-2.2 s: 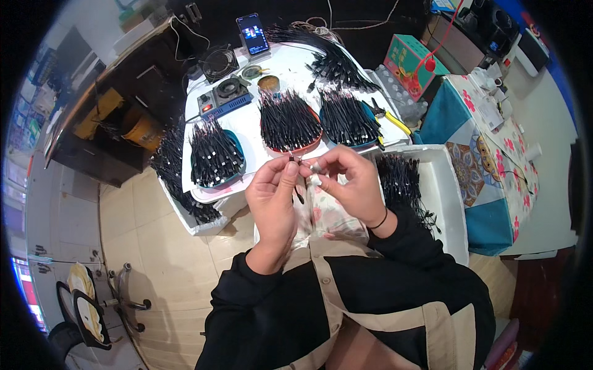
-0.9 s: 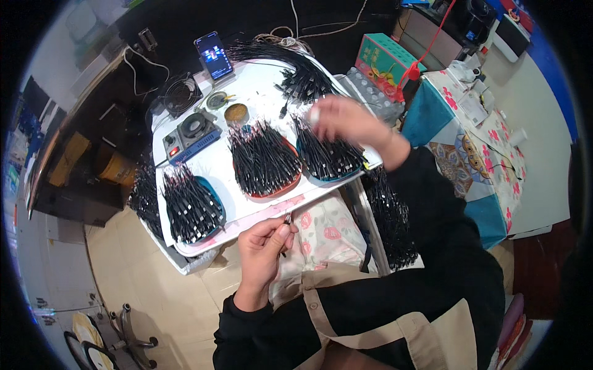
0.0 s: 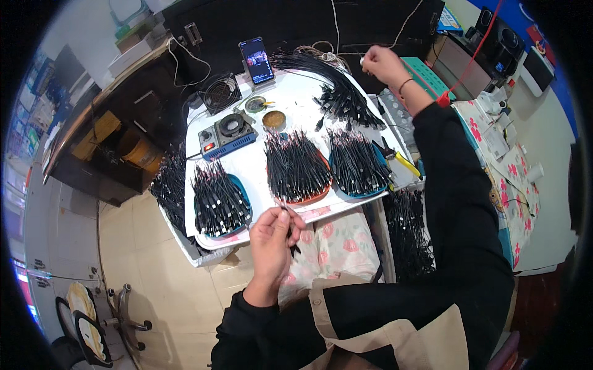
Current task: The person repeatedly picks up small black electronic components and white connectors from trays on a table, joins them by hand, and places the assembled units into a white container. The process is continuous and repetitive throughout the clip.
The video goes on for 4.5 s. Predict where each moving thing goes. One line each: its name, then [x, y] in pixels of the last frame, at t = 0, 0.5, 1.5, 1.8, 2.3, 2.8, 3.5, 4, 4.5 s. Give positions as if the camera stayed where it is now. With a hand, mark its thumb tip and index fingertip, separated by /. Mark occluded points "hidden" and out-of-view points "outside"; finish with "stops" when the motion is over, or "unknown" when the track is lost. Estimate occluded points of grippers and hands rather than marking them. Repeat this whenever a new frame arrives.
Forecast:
bunch of short black cables: [290, 233] [250, 216] [320, 256] [321, 262] [325, 264] [325, 271] stops
long black USB cable: [356, 57] [285, 255] [319, 305] [319, 305] [317, 302] [330, 301] [352, 291] [336, 287] [338, 288]
left hand: [285, 212]/[294, 213] [219, 182]/[233, 181] [314, 249]/[320, 237] [315, 251]/[328, 246] [323, 257]/[333, 250] [321, 261]/[333, 258] stops
right hand: [361, 61]/[365, 64] [306, 265]/[308, 257] [332, 243]/[329, 238] [338, 246]/[331, 241] [342, 253]/[338, 240] [345, 254]/[332, 246] [344, 258]/[341, 247] stops

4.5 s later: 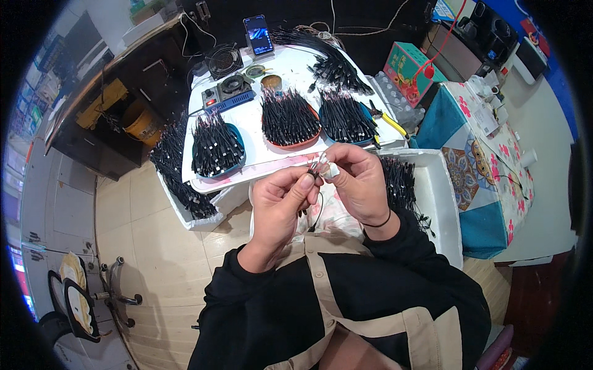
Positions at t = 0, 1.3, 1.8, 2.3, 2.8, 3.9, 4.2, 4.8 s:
bunch of short black cables: [310, 185] [316, 186] [314, 192] [309, 194] [312, 199] [317, 194] [303, 200] [321, 201]
long black USB cable: [322, 205] [307, 213] [307, 218] [307, 217] [306, 221] [263, 195] [295, 207] [266, 194]
left hand: [308, 177]/[318, 177] [317, 181]/[325, 179] [315, 184]/[323, 183] [310, 178]/[316, 177] [313, 187]/[318, 188] [312, 200]/[314, 185] [313, 198]/[312, 193] [316, 210]/[319, 195]
right hand: [327, 173]/[322, 160] [321, 173]/[317, 157] [326, 173]/[309, 156] [324, 156]/[322, 158] [338, 165]/[342, 171] [337, 191]/[332, 182] [335, 192]/[334, 179] [334, 201]/[328, 200]

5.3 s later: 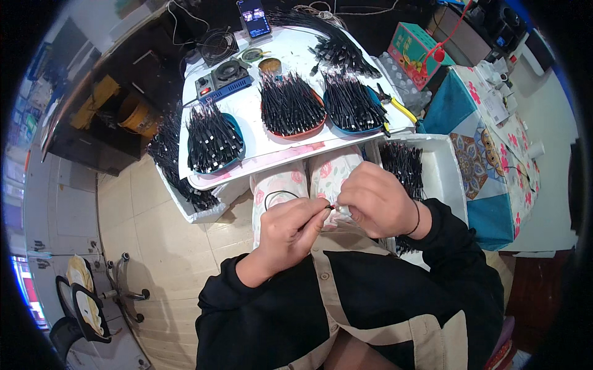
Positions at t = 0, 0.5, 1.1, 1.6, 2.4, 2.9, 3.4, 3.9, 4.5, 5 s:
bunch of short black cables: [317, 214] [310, 213] [308, 218] [313, 213] [310, 208] [320, 222] [304, 190] [282, 87] hidden hidden
long black USB cable: [276, 192] [290, 191] [306, 194] [316, 191] [312, 236] [318, 252] [313, 206] [279, 128] [243, 141] [244, 137]
left hand: [323, 214]/[326, 203] [310, 215]/[316, 212] [306, 222]/[313, 216] [311, 215]/[321, 207] [302, 205]/[313, 197] [312, 219]/[323, 208] [306, 195]/[311, 184] [282, 87]/[283, 85] [263, 69]/[262, 68] [267, 67]/[263, 68]
right hand: [349, 210]/[343, 197] [342, 203]/[326, 184] [354, 160]/[348, 150] [334, 208]/[330, 200] [342, 188]/[333, 176] [338, 211]/[331, 202] [327, 187]/[321, 174] [344, 112]/[334, 95] [320, 155]/[309, 143] [317, 152]/[308, 140]

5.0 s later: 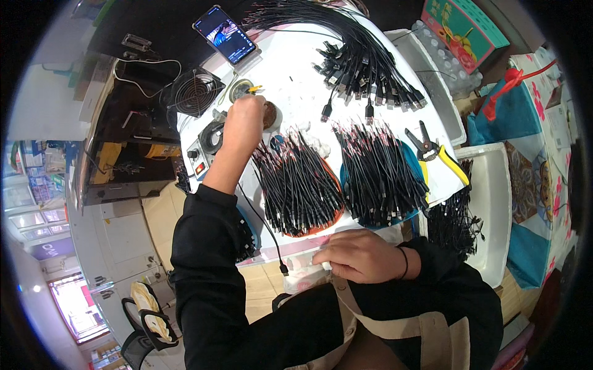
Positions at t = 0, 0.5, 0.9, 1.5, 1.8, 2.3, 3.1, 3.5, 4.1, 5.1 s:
long black USB cable: [258, 213] [268, 244] [267, 243] [265, 243] [265, 242] [316, 320] [446, 222] [450, 202] hidden hidden
left hand: [263, 108]/[259, 108] [206, 142]/[203, 137] [208, 143]/[206, 139] [206, 143]/[207, 143] [206, 142]/[206, 142] [298, 314]/[307, 300] [316, 276]/[320, 278] [305, 271]/[310, 270] [220, 208]/[214, 218] [219, 242]/[228, 238]
right hand: [330, 265]/[317, 259] [331, 271]/[319, 268] [328, 275]/[317, 268] [329, 274]/[319, 267] [332, 276]/[321, 272] [315, 316]/[301, 283] [453, 203]/[453, 205] [451, 188]/[458, 188] [490, 180]/[488, 176] [327, 169]/[338, 165]

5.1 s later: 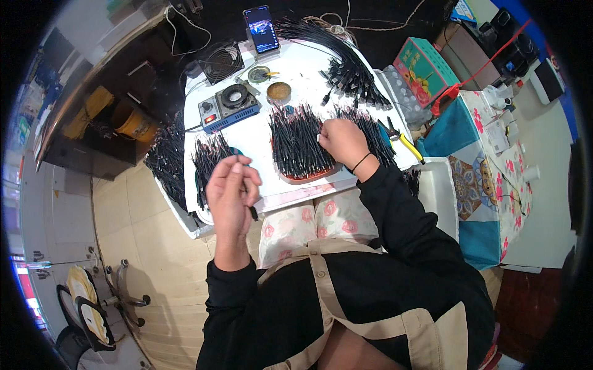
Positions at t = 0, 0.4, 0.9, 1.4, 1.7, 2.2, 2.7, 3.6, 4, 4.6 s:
short black cable: [248, 196] [272, 193] [300, 199] [310, 203] [312, 216] [314, 221] [317, 223] [315, 223] [315, 229] [340, 201]
short black cable: hidden [309, 112] [304, 198] [312, 203] [314, 215] [316, 221] [319, 223] [317, 223] [317, 229] [341, 202]
left hand: [236, 163]/[247, 160] [260, 162]/[272, 161] [288, 176]/[297, 167] [307, 196]/[309, 183] [303, 200]/[317, 198] [307, 208]/[321, 205] [308, 208]/[322, 210] [306, 203]/[319, 197] [308, 210]/[321, 215] [336, 208]/[339, 197]
right hand: [321, 138]/[329, 138] [318, 129]/[320, 128] [316, 208]/[320, 200] [321, 186]/[317, 174] [324, 191]/[317, 182] [332, 190]/[321, 185] [330, 197]/[322, 191] [327, 198]/[319, 191] [326, 203]/[322, 196] [353, 185]/[344, 173]

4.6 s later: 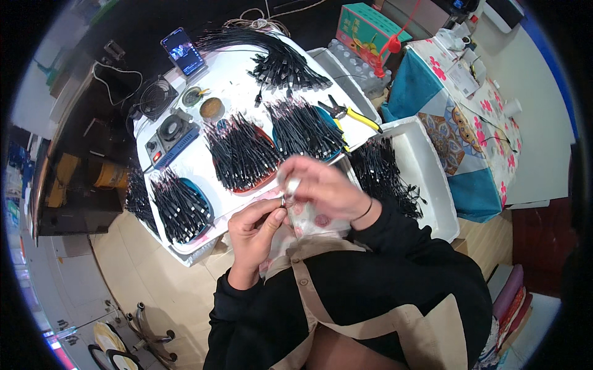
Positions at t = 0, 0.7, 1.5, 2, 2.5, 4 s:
short black cable: [284, 205] [269, 193] [251, 210] [246, 221] [253, 216] [236, 198]
short black cable: [285, 205] [270, 193] [252, 210] [247, 221] [254, 216] [236, 198]
short black cable: hidden [311, 101] [260, 208] [251, 222] [255, 216] [236, 198]
left hand: [282, 213]/[283, 201] [265, 182]/[268, 174] [237, 192]/[240, 177] [236, 205]/[241, 192] [249, 208]/[252, 195] [233, 193]/[241, 190]
right hand: [291, 185]/[281, 175] [315, 107]/[320, 104] [258, 196]/[260, 187] [266, 203]/[257, 193] [250, 198]/[249, 190] [279, 41]/[285, 37]

